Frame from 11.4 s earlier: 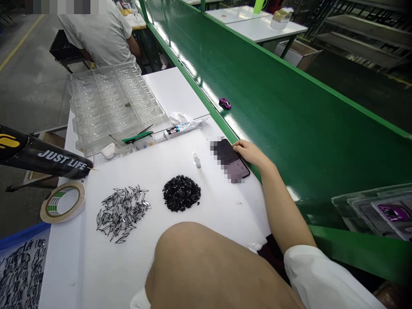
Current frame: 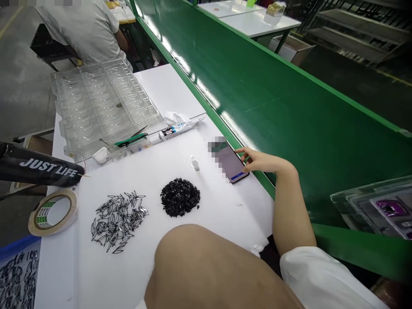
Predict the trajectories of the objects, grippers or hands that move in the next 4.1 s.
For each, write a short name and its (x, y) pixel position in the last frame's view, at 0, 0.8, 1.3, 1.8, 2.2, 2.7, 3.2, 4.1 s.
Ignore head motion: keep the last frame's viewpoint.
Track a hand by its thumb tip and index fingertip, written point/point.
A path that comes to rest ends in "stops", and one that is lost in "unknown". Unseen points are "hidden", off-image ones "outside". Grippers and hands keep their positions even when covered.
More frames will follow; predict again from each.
left hand: outside (263, 308)/outside outside unknown
right hand: (243, 170)/(234, 153) (237, 150)/(233, 152) (237, 151)/(233, 153) (233, 155)/(233, 153) (233, 155)/(233, 153) (237, 154)/(233, 153) (237, 158)/(233, 153) (240, 167)/(234, 153)

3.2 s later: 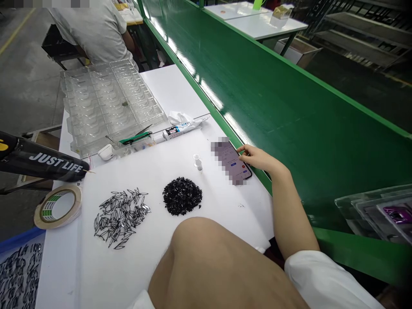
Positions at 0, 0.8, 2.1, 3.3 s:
right hand: (240, 159)/(237, 154) (244, 168)/(237, 154) (239, 148)/(238, 154) (240, 149)/(238, 154)

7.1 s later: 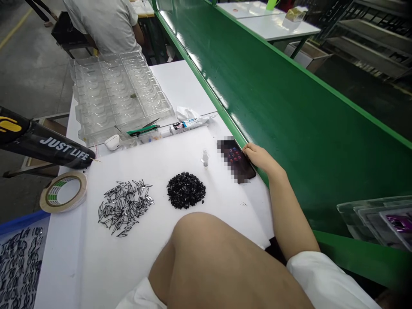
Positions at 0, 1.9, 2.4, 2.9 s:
right hand: (246, 150)/(244, 155) (239, 143)/(242, 150) (238, 137)/(237, 147) (236, 136)/(236, 147)

